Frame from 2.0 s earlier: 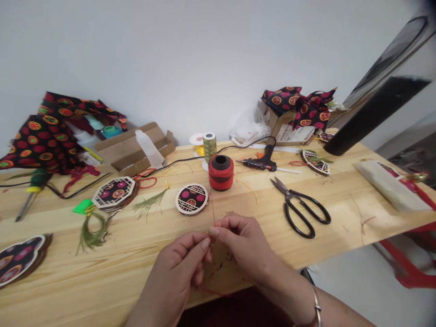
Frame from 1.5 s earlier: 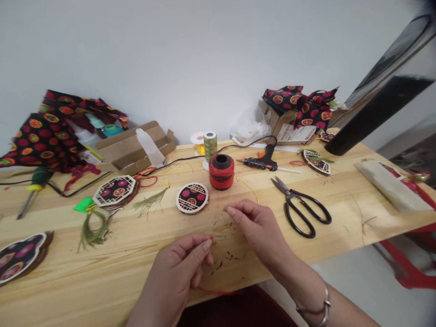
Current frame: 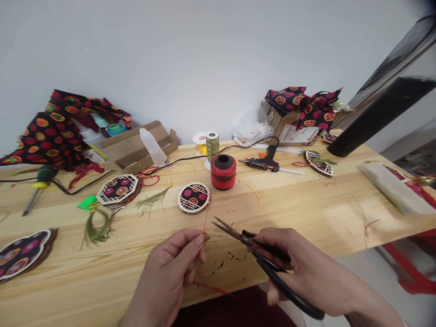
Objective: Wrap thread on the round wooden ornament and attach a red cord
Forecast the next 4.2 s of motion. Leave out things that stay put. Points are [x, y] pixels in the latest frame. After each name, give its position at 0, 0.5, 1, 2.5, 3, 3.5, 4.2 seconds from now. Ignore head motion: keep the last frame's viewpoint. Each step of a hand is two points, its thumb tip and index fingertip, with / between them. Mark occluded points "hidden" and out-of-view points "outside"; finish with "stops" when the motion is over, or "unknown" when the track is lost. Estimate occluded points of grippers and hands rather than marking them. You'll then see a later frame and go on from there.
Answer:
black-handled scissors: [262, 256] [243, 260] [242, 259] [258, 276] [311, 296] [308, 253] [304, 206]
red cord: [206, 284] [206, 289] [206, 288] [203, 283] [204, 283] [208, 289] [219, 248]
thin red thread: [206, 216] [207, 217] [207, 217] [234, 225] stops
left hand: [207, 234]/[207, 244] [208, 241]/[209, 250] [205, 242]/[207, 254] [198, 233]/[198, 236] [198, 232]/[197, 234] [210, 237]/[210, 250] [223, 246]/[222, 269]
right hand: [263, 288]/[263, 272] [240, 298]/[247, 283] [235, 287]/[241, 285] [274, 299]/[268, 301] [328, 301]/[310, 285] unknown

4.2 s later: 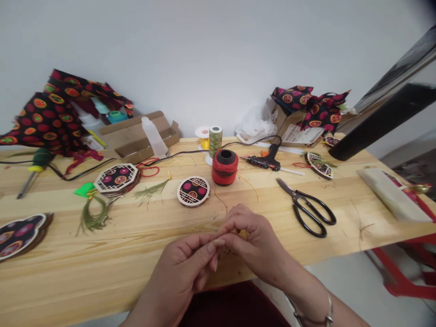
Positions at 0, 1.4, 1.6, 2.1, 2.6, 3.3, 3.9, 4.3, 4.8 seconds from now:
red cord: [217, 242] [211, 280] [211, 282] [213, 276] [215, 224] [215, 226] [217, 227] [221, 268] [220, 267]
thin red thread: [224, 205] [224, 205] [232, 221] [223, 213] [218, 207] [215, 207] stops
left hand: [222, 240]/[218, 262] [216, 239]/[214, 255] [216, 238]/[216, 254] [215, 226]/[219, 224] [219, 224]/[219, 226] [219, 226]/[219, 231] [221, 227]/[222, 231] [221, 227]/[221, 232] [217, 225]/[218, 232]
right hand: [218, 237]/[218, 244] [254, 240]/[251, 246] [251, 243]/[254, 249] [232, 233]/[233, 244] [221, 227]/[219, 235] [223, 229]/[222, 239] [224, 225]/[224, 235] [223, 222]/[219, 216] [224, 222]/[219, 219]

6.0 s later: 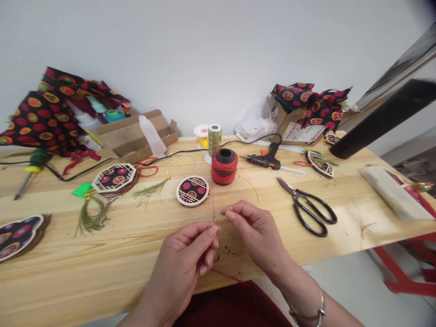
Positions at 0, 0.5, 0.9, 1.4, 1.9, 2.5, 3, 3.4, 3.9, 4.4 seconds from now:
left hand: [219, 228]/[219, 239] [216, 225]/[216, 234] [218, 227]/[218, 238] [223, 228]/[225, 231] [226, 229]/[227, 239] [225, 231]/[225, 244] [225, 233]/[225, 250] [224, 232]/[224, 249] [224, 230]/[222, 248] [223, 235]/[228, 234]
right hand: [227, 214]/[222, 220] [225, 234]/[222, 219] [226, 227]/[226, 232] [225, 232]/[225, 243] [228, 221]/[228, 229] [225, 227]/[220, 224] [222, 234]/[218, 227] [222, 234]/[220, 226] [221, 229]/[223, 228] [232, 217]/[235, 225]

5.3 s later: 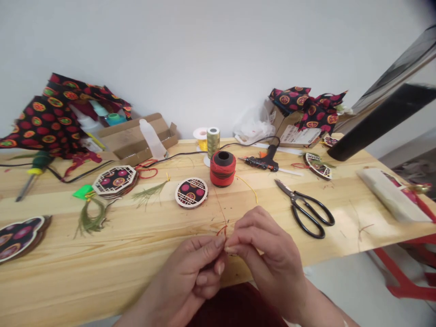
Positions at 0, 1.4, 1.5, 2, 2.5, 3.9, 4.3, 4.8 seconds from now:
red cord: [225, 241] [216, 237] [216, 236] [216, 235] [207, 227] [177, 269] [202, 243] [212, 239]
thin red thread: [221, 212] [223, 214] [223, 208] [212, 199] [203, 197] [232, 223] [238, 222] [242, 222]
left hand: [228, 240]/[227, 256] [215, 215]/[217, 213] [212, 214]/[215, 209] [212, 210]/[212, 210] [209, 205]/[209, 213] [180, 243]/[179, 250] [210, 244]/[204, 270] [216, 253]/[210, 278]
right hand: [233, 240]/[229, 253] [231, 253]/[227, 265] [230, 252]/[228, 264] [231, 248]/[229, 259] [212, 193]/[198, 184] [269, 208]/[261, 200] [205, 256]/[193, 278] [207, 254]/[199, 251]

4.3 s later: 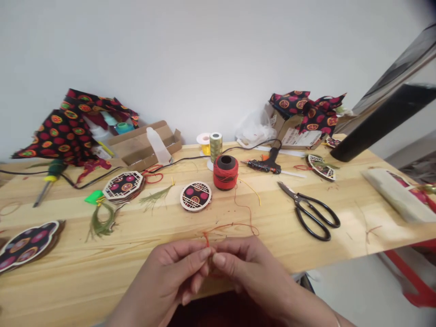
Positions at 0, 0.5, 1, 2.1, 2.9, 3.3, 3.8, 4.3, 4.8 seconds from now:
black-handled scissors: [307, 209] [307, 209] [307, 209] [307, 209] [307, 209] [307, 209] [307, 209] [307, 209] [301, 201]
red cord: [208, 245] [217, 241] [213, 256] [218, 255] [212, 250] [210, 235] stops
thin red thread: [242, 224] [246, 224] [245, 222] [246, 207] [247, 204] [246, 204] [247, 204] [245, 204] [234, 216]
left hand: [215, 246]/[210, 272] [221, 255]/[216, 280] [216, 251]/[217, 276] [218, 262]/[217, 282] [201, 237]/[208, 220] [229, 246]/[232, 232] [221, 247]/[229, 255] [221, 246]/[219, 270] [217, 242]/[219, 255]
right hand: [211, 258]/[200, 279] [212, 255]/[205, 253] [216, 242]/[222, 256] [224, 230]/[230, 241] [217, 249]/[219, 254] [220, 246]/[217, 248] [220, 241]/[221, 254] [221, 239]/[222, 246] [294, 206]/[291, 206]

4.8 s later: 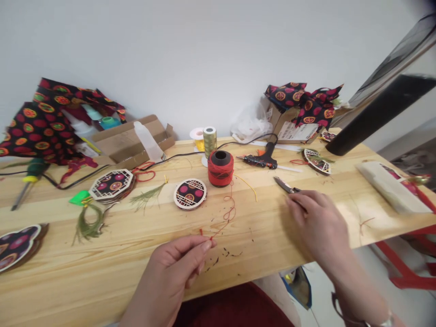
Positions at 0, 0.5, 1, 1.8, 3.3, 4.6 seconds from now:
black-handled scissors: [297, 196] [302, 200] [263, 283] [246, 263] [247, 263] [251, 266]
red cord: [206, 237] [205, 235] [204, 234] [203, 235] [204, 237] [201, 254]
left hand: [212, 241]/[214, 254] [210, 238]/[212, 251] [208, 237]/[211, 242] [207, 244]/[211, 257] [209, 244]/[213, 260] [203, 235]/[205, 241]
right hand: [290, 201]/[287, 201] [310, 212]/[308, 200] [283, 315]/[291, 301] [248, 287]/[248, 296] [243, 290]/[246, 302] [240, 291]/[248, 303]

